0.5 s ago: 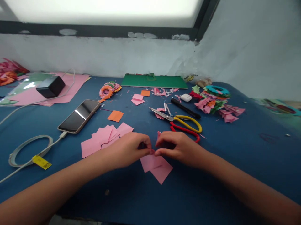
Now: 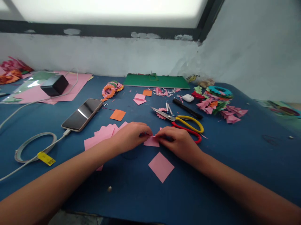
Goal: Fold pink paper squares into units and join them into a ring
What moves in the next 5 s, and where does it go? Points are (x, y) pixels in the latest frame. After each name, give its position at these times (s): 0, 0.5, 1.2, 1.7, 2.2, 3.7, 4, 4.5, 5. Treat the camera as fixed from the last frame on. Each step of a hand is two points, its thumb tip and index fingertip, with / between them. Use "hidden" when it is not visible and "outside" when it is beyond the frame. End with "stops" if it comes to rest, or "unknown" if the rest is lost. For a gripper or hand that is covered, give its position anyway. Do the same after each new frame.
left hand: (147, 135)/(152, 137) (147, 139)/(151, 142) stops
right hand: (160, 138)/(155, 138) (160, 145)/(156, 145) (161, 145)/(155, 146) (161, 145)/(155, 146) (161, 147)/(157, 147) (172, 155)/(173, 145) (173, 162)/(177, 150) (172, 161)/(180, 151) (169, 162)/(171, 153)

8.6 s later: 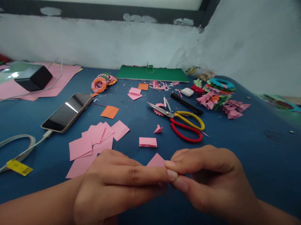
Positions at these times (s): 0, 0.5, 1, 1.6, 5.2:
left hand: (142, 207)/(163, 194) (159, 210)/(164, 192) (162, 205)/(171, 188) (173, 150)/(186, 138) unknown
right hand: (167, 179)/(168, 171) (172, 167)/(164, 168) (174, 165)/(161, 175) (174, 160)/(166, 147) (167, 169)/(164, 168)

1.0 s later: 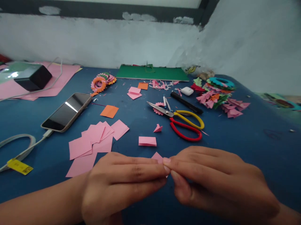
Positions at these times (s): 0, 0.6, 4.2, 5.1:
left hand: (160, 203)/(170, 186) (171, 148)/(184, 137) unknown
right hand: (172, 164)/(159, 173) (173, 159)/(165, 146) (165, 167)/(163, 167) (168, 163)/(164, 168)

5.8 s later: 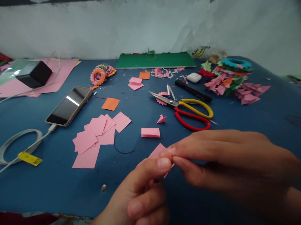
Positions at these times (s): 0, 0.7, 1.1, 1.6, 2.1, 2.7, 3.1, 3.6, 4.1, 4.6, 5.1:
left hand: (163, 162)/(170, 159) (164, 167)/(177, 166) (162, 168)/(179, 163) (161, 162)/(156, 166) (159, 163)/(156, 166) (166, 162)/(162, 166) (166, 170)/(175, 162) (165, 166)/(158, 173) (164, 167)/(158, 171) (163, 164)/(170, 168) (167, 172)/(181, 170)
right hand: (172, 154)/(172, 165) (172, 157)/(172, 163) (170, 172)/(174, 164) (171, 158)/(172, 161) (172, 155)/(172, 160) (174, 155)/(175, 164) (176, 154)/(178, 165) (174, 164)/(173, 164) (173, 158)/(174, 163) (174, 157)/(174, 162) (180, 163)/(176, 166)

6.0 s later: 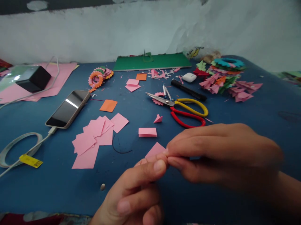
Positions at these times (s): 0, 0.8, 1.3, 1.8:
left hand: (158, 166)/(162, 165) (162, 167)/(157, 161) (152, 209)/(173, 174) (133, 170)/(157, 164)
right hand: (166, 156)/(167, 165) (169, 155)/(171, 166) (174, 149)/(168, 157) (172, 171)/(157, 158)

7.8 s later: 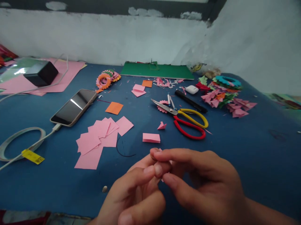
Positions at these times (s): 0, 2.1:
right hand: (165, 177)/(156, 161) (173, 168)/(156, 167)

